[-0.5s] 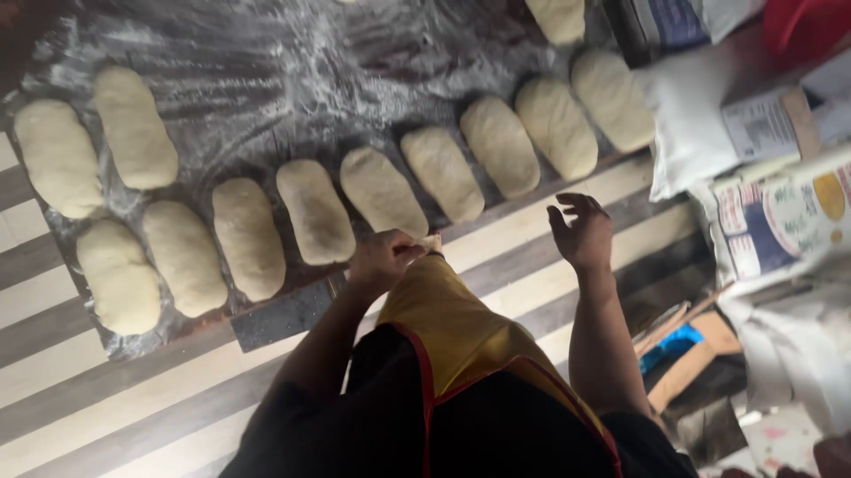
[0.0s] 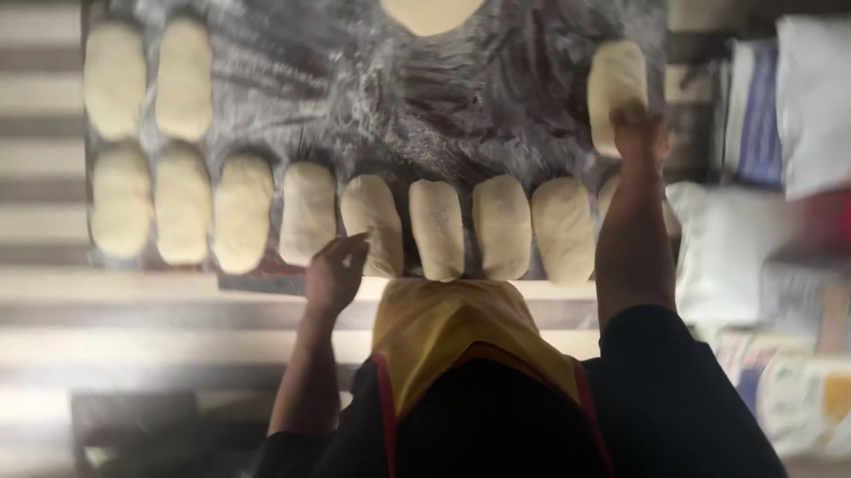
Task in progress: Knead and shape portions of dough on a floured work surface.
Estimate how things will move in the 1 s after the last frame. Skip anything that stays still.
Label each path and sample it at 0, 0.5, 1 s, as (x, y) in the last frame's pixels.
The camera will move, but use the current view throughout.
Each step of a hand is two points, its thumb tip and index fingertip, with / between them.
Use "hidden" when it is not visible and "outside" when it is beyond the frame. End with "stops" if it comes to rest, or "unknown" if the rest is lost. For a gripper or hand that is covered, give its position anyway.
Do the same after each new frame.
oblong dough portion: (617, 93) (592, 218) (458, 231)
left hand: (369, 254)/(372, 241) (418, 284)/(420, 272) (484, 218)/(484, 151)
right hand: (610, 120)/(645, 116) (594, 230)/(621, 199) (451, 261)/(474, 246)

